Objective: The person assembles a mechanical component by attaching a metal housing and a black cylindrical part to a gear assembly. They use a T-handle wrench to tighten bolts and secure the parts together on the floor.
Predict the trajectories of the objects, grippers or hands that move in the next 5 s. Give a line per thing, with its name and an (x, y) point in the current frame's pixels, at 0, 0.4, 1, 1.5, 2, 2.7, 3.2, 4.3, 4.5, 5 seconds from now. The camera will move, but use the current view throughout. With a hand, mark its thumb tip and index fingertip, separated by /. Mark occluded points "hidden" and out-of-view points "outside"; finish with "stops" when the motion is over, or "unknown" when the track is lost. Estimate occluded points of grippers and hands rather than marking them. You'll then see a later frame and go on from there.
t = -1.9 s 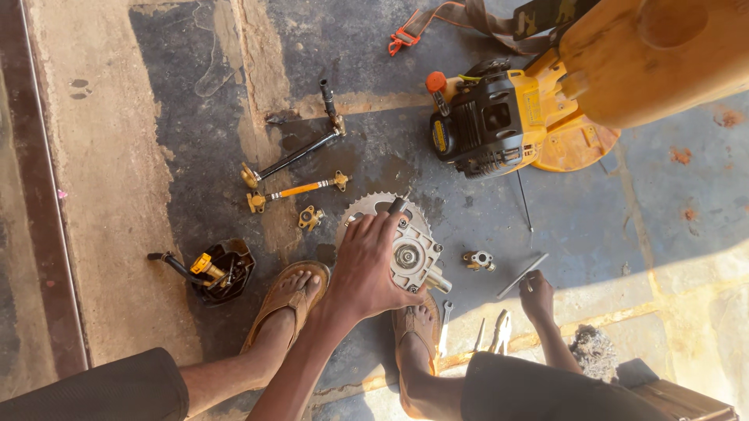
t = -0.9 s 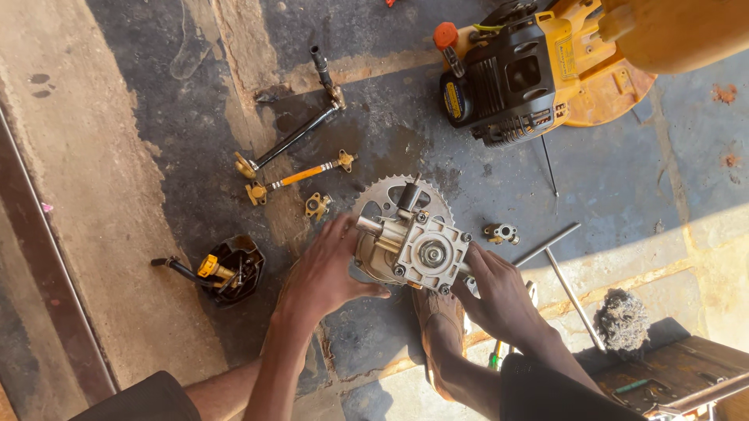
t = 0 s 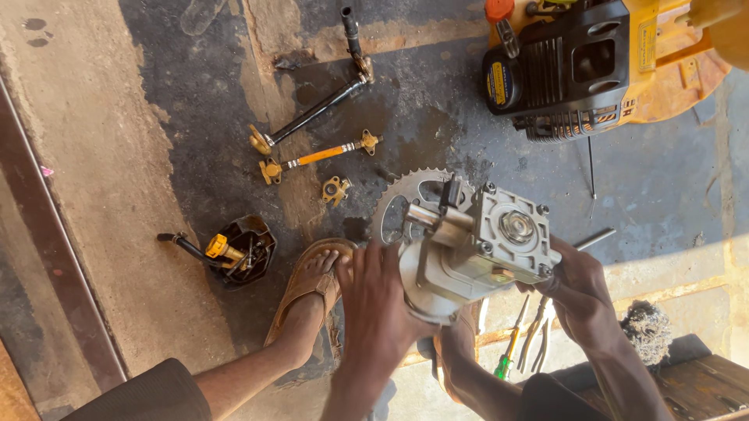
silver metal pump gear housing: (480, 251) (463, 276) (446, 235) (434, 236) (439, 235) (439, 235) (439, 235) (439, 235) (439, 235) (451, 226)
brass flanged cylinder fitting: (529, 236) (529, 236) (529, 236) (529, 236) (527, 235) (514, 299) (510, 297) (358, 273) (341, 244) (473, 169)
left hand: (443, 334)/(402, 247) (460, 364)/(406, 312) (465, 313)/(390, 274) (448, 308)/(369, 264) (452, 302)/(389, 240) (505, 318)/(499, 288) (498, 313)/(490, 285) (377, 258)/(363, 233) (364, 234)/(347, 201) (454, 200)/(467, 175)
right hand: (534, 271)/(514, 242) (521, 262)/(501, 262) (483, 213)/(484, 214) (531, 227)/(555, 201) (500, 240)/(516, 222) (489, 337)/(499, 279) (497, 340)/(512, 272) (480, 286)/(482, 253) (445, 315)/(441, 265) (399, 285)/(384, 255)

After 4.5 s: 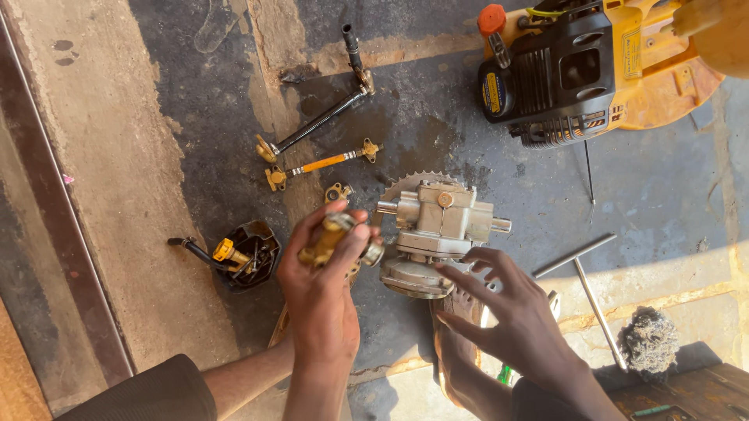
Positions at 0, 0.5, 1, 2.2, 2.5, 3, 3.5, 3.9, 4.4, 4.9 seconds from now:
silver metal pump gear housing: (435, 236) (448, 229) (448, 237) (463, 247) (465, 249) (462, 255) (460, 254) (458, 253) (459, 256) (455, 260)
brass flanged cylinder fitting: (337, 241) (453, 169) (355, 206) (393, 221) (401, 219) (400, 220) (398, 219) (396, 219) (401, 223) (401, 226)
left hand: (362, 234)/(346, 203) (448, 201)/(460, 178) (378, 215)/(379, 207) (417, 228)/(412, 220) (426, 228)/(420, 217) (427, 229)/(418, 215) (426, 222)/(414, 212) (420, 221)/(409, 214) (425, 225)/(414, 218) (426, 213)/(418, 226)
right hand: (443, 316)/(438, 267) (400, 289)/(384, 258) (431, 300)/(421, 277) (446, 311)/(448, 285) (499, 263)/(529, 220) (483, 244)/(493, 212) (480, 240)/(491, 213) (480, 238)/(487, 215) (484, 240)/(487, 216) (480, 249)/(484, 222)

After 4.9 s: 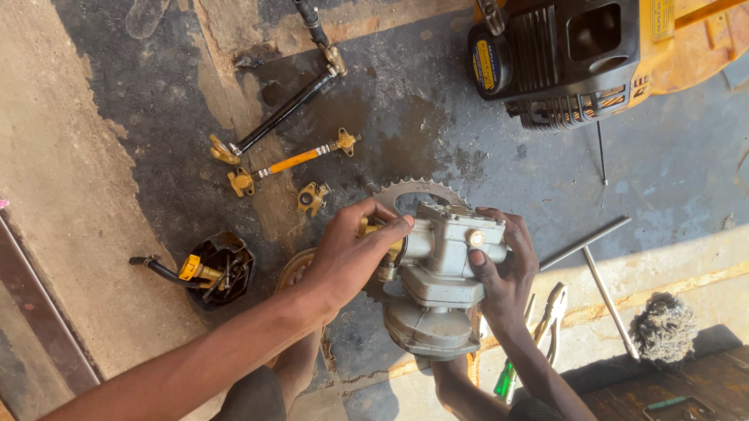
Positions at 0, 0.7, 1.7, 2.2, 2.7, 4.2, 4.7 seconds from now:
silver metal pump gear housing: (445, 276) (445, 278) (443, 276) (439, 276) (438, 276) (425, 259) (423, 261)
brass flanged cylinder fitting: (380, 240) (379, 236) (380, 232) (375, 232) (373, 236) (356, 220) (356, 220)
brass flanged cylinder fitting: (311, 199) (311, 199) (311, 199) (311, 199) (311, 199) (330, 195) (330, 195)
left hand: (410, 220)/(404, 231) (415, 209)/(396, 231) (409, 221)/(405, 230) (397, 218)/(392, 230) (388, 218)/(378, 231) (339, 206)/(323, 174) (333, 202)/(319, 175)
right hand: (474, 257)/(480, 217) (477, 255)/(483, 217) (481, 257)/(486, 217) (465, 251)/(478, 213) (452, 251)/(467, 211) (464, 240)/(491, 206) (462, 243)/(487, 207)

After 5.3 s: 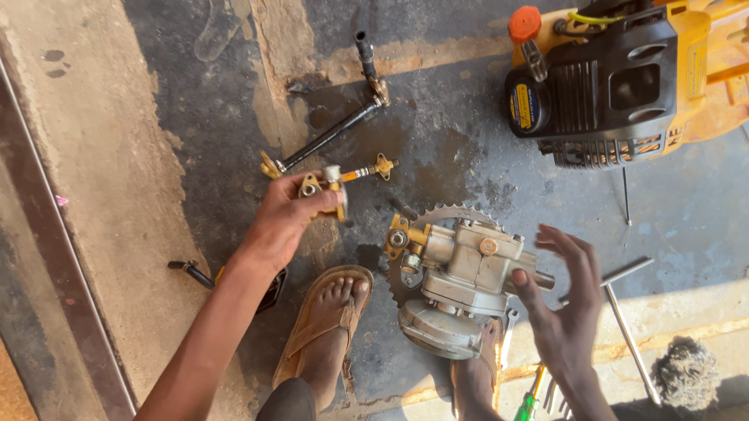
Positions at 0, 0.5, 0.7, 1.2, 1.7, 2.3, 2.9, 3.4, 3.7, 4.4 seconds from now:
brass flanged cylinder fitting: (323, 193) (475, 347) (498, 342) (549, 314) (517, 335) (566, 320) (568, 291) (557, 286) (560, 284) (547, 286)
left hand: (343, 204)/(343, 192) (475, 387)/(492, 351) (490, 388)/(518, 331) (532, 366)/(551, 267) (496, 368)/(540, 317) (496, 337)/(541, 278) (494, 339)/(516, 256) (498, 337)/(526, 249) (522, 328)/(522, 250) (510, 297)/(523, 253)
right hand: (509, 271)/(540, 230) (486, 390)/(464, 311) (501, 388)/(492, 308) (533, 348)/(560, 278) (518, 375)/(530, 306) (544, 334)/(542, 298) (548, 292)/(555, 267) (535, 285)/(536, 262) (542, 282)/(536, 262) (559, 262)/(535, 273)

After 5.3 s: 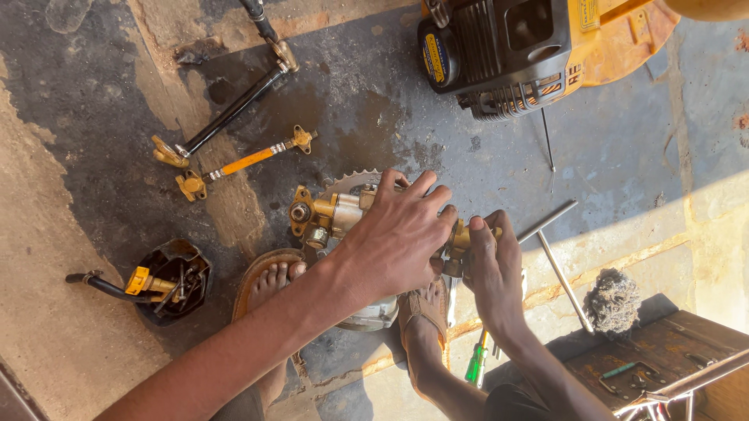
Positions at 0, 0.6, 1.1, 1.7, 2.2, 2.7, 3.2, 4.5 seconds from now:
brass flanged cylinder fitting: (468, 242) (456, 247) (453, 246) (452, 246) (447, 243) (455, 248) (462, 251) (462, 252)
left hand: (420, 257)/(436, 219) (407, 254)/(426, 221) (410, 252)/(426, 220) (399, 280)/(423, 221) (429, 292)/(426, 205) (428, 289)/(425, 207) (420, 260)/(431, 209) (423, 264)/(432, 220)
right hand: (481, 219)/(474, 239) (469, 222)/(461, 241) (469, 223)/(459, 238) (468, 220)/(457, 237) (468, 216)/(453, 235) (481, 222)/(455, 231) (492, 221)/(463, 227) (485, 218)/(456, 231)

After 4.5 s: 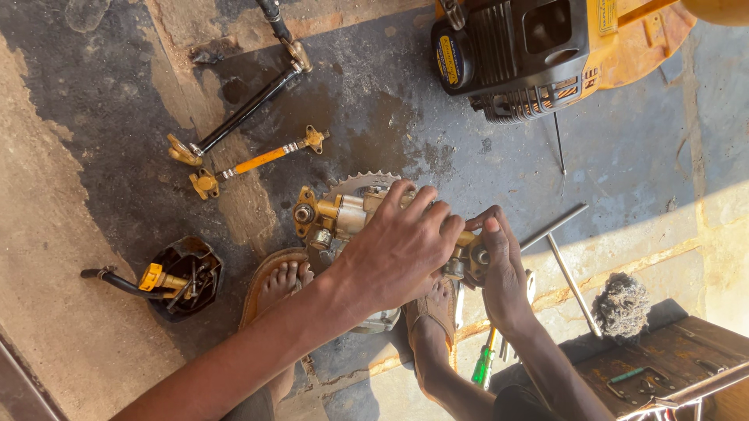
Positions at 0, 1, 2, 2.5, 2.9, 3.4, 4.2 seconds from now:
silver metal pump gear housing: (383, 251) (409, 253) (417, 249) (418, 246) (418, 246) (418, 246) (396, 259)
black pipe with brass ends: (247, 110) (247, 110) (247, 110) (247, 110) (264, 110) (288, 113) (323, 130)
left hand: (433, 265)/(442, 221) (445, 271)/(460, 222) (450, 281)/(461, 229) (443, 239)/(445, 174) (238, 158)/(192, 120) (263, 173)/(251, 167) (307, 53)/(285, 31)
right hand: (496, 220)/(466, 233) (517, 261)/(477, 255) (494, 309)/(473, 268) (525, 281)/(512, 266) (555, 281)/(557, 262) (448, 325)/(451, 297) (403, 337)/(397, 285)

